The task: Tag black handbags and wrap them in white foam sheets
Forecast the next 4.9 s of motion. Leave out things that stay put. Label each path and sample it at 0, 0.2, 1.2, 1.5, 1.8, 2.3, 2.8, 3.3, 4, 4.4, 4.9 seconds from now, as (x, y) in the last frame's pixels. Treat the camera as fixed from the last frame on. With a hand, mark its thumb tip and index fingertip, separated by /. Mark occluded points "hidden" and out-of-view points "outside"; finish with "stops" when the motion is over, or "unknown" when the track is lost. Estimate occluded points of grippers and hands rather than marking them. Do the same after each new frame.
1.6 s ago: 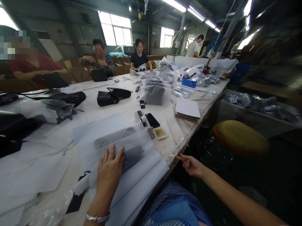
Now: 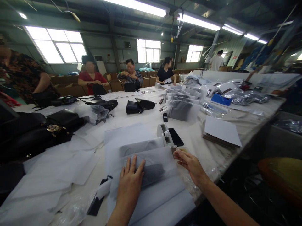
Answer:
piece of clear tape: (174, 151) (174, 153) (148, 153) (147, 154) hidden hidden hidden hidden hidden hidden hidden
piece of clear tape: hidden hidden hidden hidden hidden (169, 137) (174, 154) (174, 149) (127, 157) (128, 153) (129, 153)
left hand: (139, 171)/(144, 162) (139, 171)/(144, 161) (138, 172)/(144, 161) (138, 171)/(143, 159) (138, 171)/(144, 160) (138, 172)/(143, 160) (139, 171)/(144, 160) (139, 171)/(142, 157) (125, 166)/(121, 151) (126, 166)/(122, 151) (126, 167)/(123, 152)
right hand: (178, 151)/(175, 153) (175, 153)/(174, 157) (152, 153)/(154, 152) (151, 152)/(153, 145) (161, 129)/(162, 129) (171, 141)/(170, 144) (177, 154)/(174, 156) (182, 152)/(178, 152) (130, 159)/(133, 156) (129, 158)/(133, 146) (131, 154)/(135, 155)

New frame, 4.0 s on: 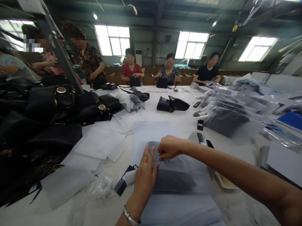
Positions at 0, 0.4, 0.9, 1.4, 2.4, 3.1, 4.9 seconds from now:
black handbag wrapped in white foam sheet: (171, 169) (171, 169) (171, 167) (172, 168) (164, 165) (160, 152) (233, 135)
left hand: (154, 163)/(153, 147) (154, 164)/(153, 148) (154, 164)/(154, 149) (154, 165)/(154, 149) (177, 169)/(176, 152) (149, 147)/(146, 138) (167, 130)/(165, 129)
right hand: (161, 159)/(164, 156) (159, 157)/(164, 145) (167, 157)/(168, 158) (162, 163)/(164, 155) (188, 214)/(181, 205) (181, 149)/(174, 133) (179, 93)/(179, 98)

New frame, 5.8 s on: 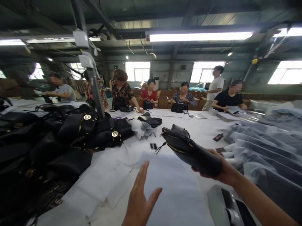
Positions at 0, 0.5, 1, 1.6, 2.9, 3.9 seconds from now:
black handbag with gold zippers: (193, 153) outside outside outside outside outside
black hang tag: (154, 146) outside outside outside outside hidden
left hand: (155, 188)/(146, 166) outside/(140, 214) outside/(140, 218) outside outside outside
right hand: (202, 151)/(193, 155) outside outside outside outside outside

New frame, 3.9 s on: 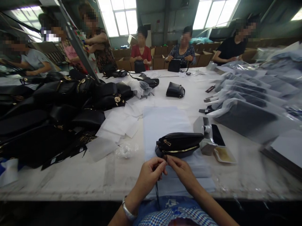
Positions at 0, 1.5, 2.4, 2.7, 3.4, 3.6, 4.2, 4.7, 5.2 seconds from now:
black handbag with gold zippers: (179, 144) (167, 146) (171, 156) (164, 154) (172, 156) (171, 158) (168, 162) (170, 161) (171, 162)
black hang tag: hidden (169, 183) (167, 189) hidden hidden hidden (163, 201) (162, 200) (166, 202)
left hand: (166, 162)/(167, 167) (150, 165)/(153, 164) (153, 172)/(153, 168) (151, 175)/(152, 168) (156, 182)/(153, 174) (158, 187)/(157, 178) (156, 187)/(158, 179) (156, 181)/(160, 174) (157, 184)/(162, 179)
right hand: (169, 158)/(163, 157) (162, 165)/(158, 164) (162, 171)/(159, 169) unknown

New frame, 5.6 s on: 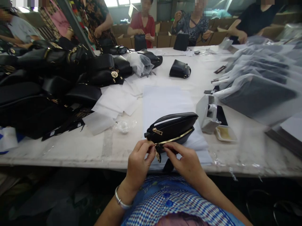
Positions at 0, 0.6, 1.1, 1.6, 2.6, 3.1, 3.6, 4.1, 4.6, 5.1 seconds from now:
black handbag with gold zippers: (172, 130) (174, 131) (175, 130) (174, 131) (175, 128) (174, 129) (178, 132) (175, 135) (177, 136) (180, 135)
black hang tag: (168, 166) (172, 169) (169, 172) (167, 171) (167, 172) (166, 163) (171, 161) (165, 159) (190, 161) (194, 148)
left hand: (153, 147)/(155, 146) (158, 153)/(154, 147) (157, 154)/(153, 148) (157, 153)/(152, 146) (154, 152)/(151, 144) (154, 149)/(152, 143) (166, 156)/(169, 150) (157, 154)/(158, 155) (150, 151)/(147, 151) (148, 147)/(150, 148)
right hand: (167, 149)/(163, 146) (168, 150)/(165, 147) (166, 149)/(158, 145) (165, 151)/(156, 148) (161, 148)/(157, 148) (173, 153)/(167, 151) (176, 157)/(174, 154) (168, 163)/(171, 152) (183, 162)/(182, 158) (187, 153)/(183, 144)

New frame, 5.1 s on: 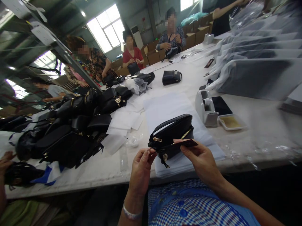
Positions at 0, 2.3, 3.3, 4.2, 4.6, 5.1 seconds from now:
black handbag with gold zippers: (172, 135) (165, 138) (169, 140) (168, 134) stops
black hang tag: (186, 143) (144, 159) hidden hidden hidden hidden
left hand: (147, 151)/(150, 152) (137, 158)/(138, 155) (171, 221)/(183, 218) (163, 157)/(160, 153) (154, 155)/(154, 151) (158, 162)/(161, 156)
right hand: (181, 148)/(177, 142) (172, 135)/(169, 131) (160, 158)/(159, 166) (162, 151)/(160, 154) (163, 148)/(162, 150) (162, 148)/(160, 149)

